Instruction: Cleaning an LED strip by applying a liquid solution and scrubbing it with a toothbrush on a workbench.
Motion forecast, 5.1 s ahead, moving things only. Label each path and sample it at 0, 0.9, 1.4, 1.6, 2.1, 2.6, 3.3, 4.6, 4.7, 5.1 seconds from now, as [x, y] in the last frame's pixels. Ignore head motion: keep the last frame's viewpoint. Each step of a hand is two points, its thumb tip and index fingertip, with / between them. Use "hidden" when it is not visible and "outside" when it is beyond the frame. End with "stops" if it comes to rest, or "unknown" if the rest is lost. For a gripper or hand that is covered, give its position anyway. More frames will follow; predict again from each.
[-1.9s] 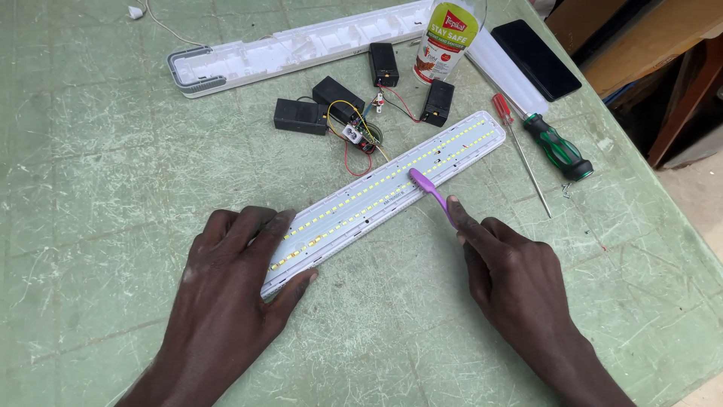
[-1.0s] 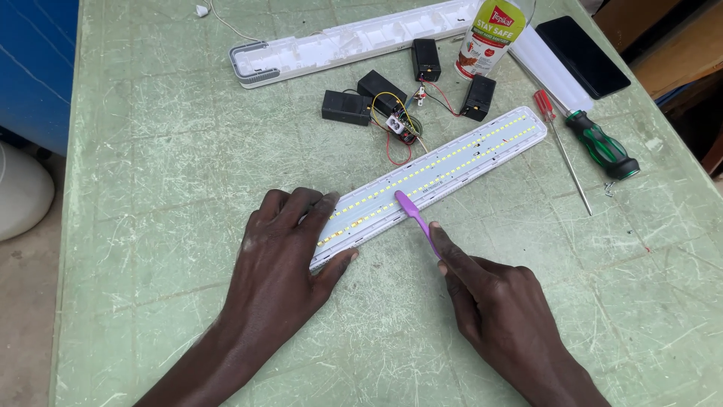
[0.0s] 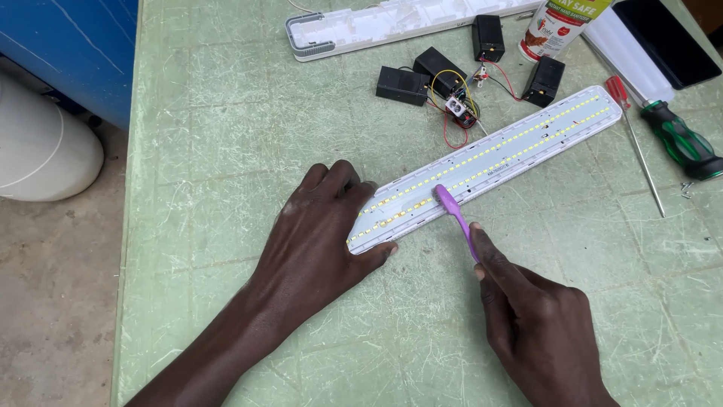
purple toothbrush: [461, 220] [450, 230] [434, 232] [436, 231] [444, 235] [438, 219] [434, 223] [705, 100] [713, 97] [714, 112]
LED strip board with copper-colored back: [483, 165] [481, 164] [479, 165] [480, 164] [477, 165] [477, 164] [479, 163] [462, 151] [463, 148] [473, 148]
white plastic LED tray with rectangular cutout: [486, 173] [484, 172] [482, 171] [483, 171] [480, 173] [480, 170] [483, 169] [461, 157] [463, 154] [472, 153]
left hand: [390, 250]/[375, 209] [390, 250]/[374, 209] [392, 250]/[376, 207] [391, 251]/[376, 206] [391, 249]/[374, 206] [392, 247]/[374, 206] [391, 248]/[377, 208] [345, 194]/[344, 131] stops
right hand: [490, 284]/[477, 227] [477, 294]/[467, 237] [473, 301]/[455, 240] [470, 297]/[456, 237] [477, 305]/[462, 245] [470, 285]/[455, 224] [467, 282]/[449, 225] [652, 130]/[641, 114] [659, 127]/[646, 114] [662, 134]/[649, 122]

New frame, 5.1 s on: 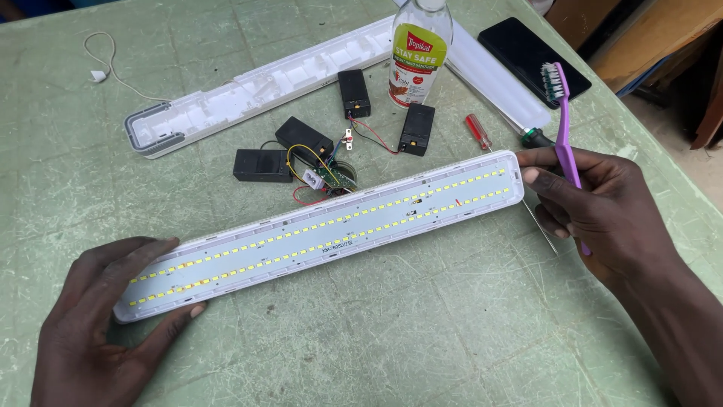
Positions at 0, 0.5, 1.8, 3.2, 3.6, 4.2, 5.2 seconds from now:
purple toothbrush: [564, 147] [558, 155] [428, 270] [464, 237] [493, 205] [539, 155] [561, 151]
LED strip board with copper-colored back: [328, 232] [333, 234] [303, 256] [313, 252] [324, 244] [339, 241] [336, 230]
white plastic LED tray with rectangular cutout: [328, 237] [333, 239] [305, 261] [313, 258] [323, 248] [337, 234] [332, 222]
left hand: [195, 305]/[171, 244] [194, 305]/[166, 257] [166, 322]/[123, 276] [170, 319]/[133, 285] [183, 318]/[138, 249] [171, 315]/[132, 264] [110, 290]/[107, 252]
right hand: [524, 175]/[511, 163] [523, 177]/[511, 166] [424, 294]/[411, 282] [453, 255]/[441, 237] unknown

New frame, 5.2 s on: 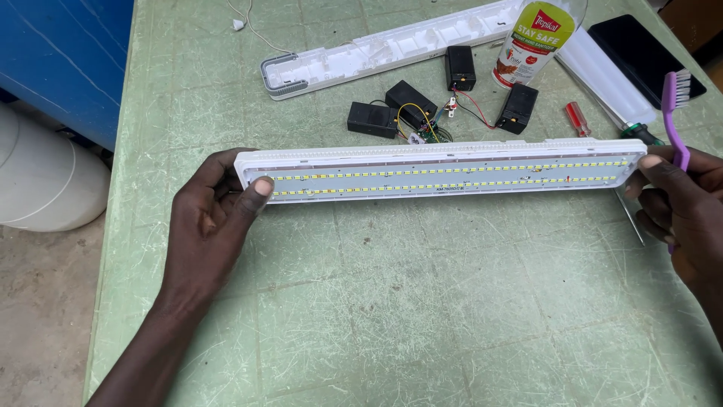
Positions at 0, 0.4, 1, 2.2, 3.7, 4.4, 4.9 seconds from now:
purple toothbrush: [676, 141] [679, 147] [665, 153] [674, 143] [695, 131] [651, 136] [636, 130]
LED strip board with copper-colored back: [445, 179] [518, 171] [508, 171] [516, 168] [538, 181] [475, 187] [465, 191]
white plastic LED tray with rectangular cutout: [443, 171] [442, 179] [438, 181] [440, 175] [444, 163] [463, 159] [465, 164]
left hand: [270, 187]/[265, 159] [273, 214]/[264, 135] [289, 227]/[286, 155] [306, 221]/[306, 155] [554, 164]/[541, 180] [340, 190]/[355, 180] [266, 207]/[287, 175]
right hand: [647, 158]/[635, 167] [647, 158]/[633, 157] [625, 179]/[620, 149] [629, 167]/[613, 148] [674, 138]/[634, 129] [639, 142]/[607, 142] unknown

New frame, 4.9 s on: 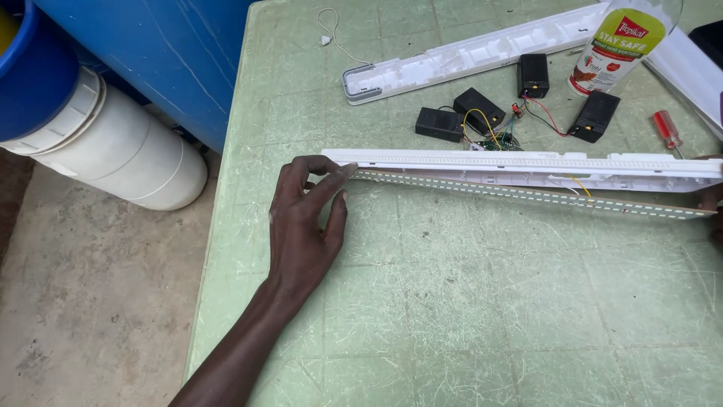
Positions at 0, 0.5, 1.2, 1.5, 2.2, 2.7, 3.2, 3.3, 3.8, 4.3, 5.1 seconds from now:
purple toothbrush: outside outside outside [722, 151] outside [447, 180] [442, 189] [429, 192] [375, 179] [364, 173] [364, 165]
LED strip board with copper-colored back: [520, 193] [519, 195] [515, 199] [506, 197] [509, 196] [445, 193] [436, 188] [422, 187] [486, 192] [474, 191] [480, 187]
white plastic LED tray with rectangular cutout: [522, 167] [517, 167] [514, 170] [508, 167] [515, 169] [517, 162] [465, 166] [466, 164] [475, 175] [464, 174] [473, 172]
left hand: [336, 196]/[356, 169] [374, 193]/[377, 169] [376, 184]/[377, 181] [367, 185]/[367, 186] [368, 191]/[374, 183] [318, 184]/[363, 187] [321, 165]/[338, 157] [321, 166]/[345, 158] [330, 170]/[347, 152] [323, 168]/[345, 150] [330, 188]/[347, 152]

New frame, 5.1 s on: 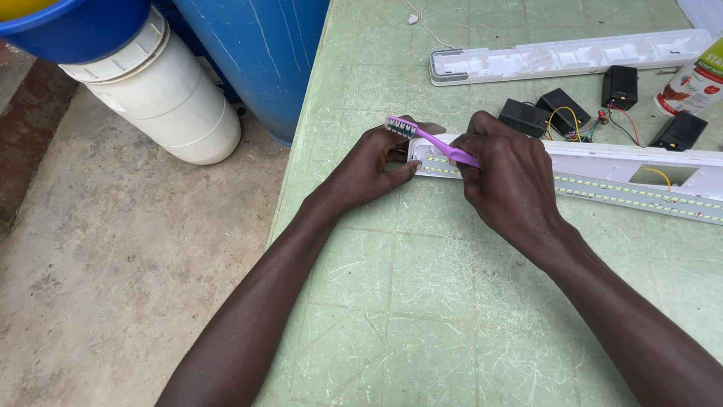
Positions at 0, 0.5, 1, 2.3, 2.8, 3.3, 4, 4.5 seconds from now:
purple toothbrush: [446, 149] [448, 144] [536, 120] [385, 132] [535, 212] [576, 301] stops
LED strip board with copper-colored back: [576, 185] [577, 177] [548, 181] [551, 197] [586, 190] [566, 193] [580, 206] [587, 198]
white plastic LED tray with rectangular cutout: [576, 170] [577, 161] [543, 168] [578, 171] [581, 165] [569, 164] [544, 157] [489, 153]
left hand: [419, 163]/[446, 131] [423, 166]/[440, 137] [428, 174]/[450, 144] [417, 171]/[427, 156] [426, 168]/[446, 146] [432, 158]/[444, 149] [409, 138]/[419, 131] [353, 132]/[364, 124]
right hand: [478, 171]/[457, 165] [473, 161]/[463, 166] [515, 125]/[487, 151] [384, 144]/[404, 159] [526, 239]/[583, 246] outside outside outside

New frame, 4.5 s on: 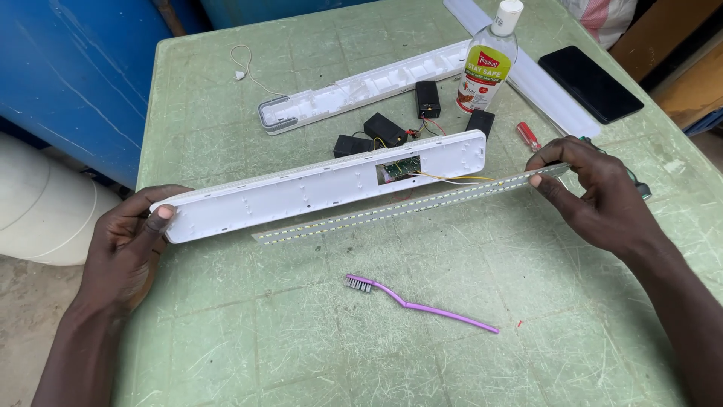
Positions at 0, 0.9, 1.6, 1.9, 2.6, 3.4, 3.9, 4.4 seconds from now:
LED strip board with copper-colored back: [418, 203] [352, 252] [376, 251] [376, 244] [377, 262] [431, 278] [422, 308] [438, 288]
white plastic LED tray with rectangular cutout: [328, 185] [366, 182] [384, 169] [384, 169] [382, 165] [383, 179] [378, 215] [373, 242]
left hand: [168, 208]/[189, 193] [228, 185]/[246, 174] [235, 186]/[248, 170] [236, 190]/[248, 175] [223, 191]/[235, 173] [219, 194]/[231, 177] [214, 205]/[233, 187] [201, 210]/[224, 193]
right hand: [532, 179]/[530, 173] [454, 191]/[450, 154] [479, 243]/[463, 233] [465, 208]/[454, 221] [463, 197]/[453, 206] [470, 185]/[466, 203] [531, 163]/[521, 176] [480, 148]/[492, 166]

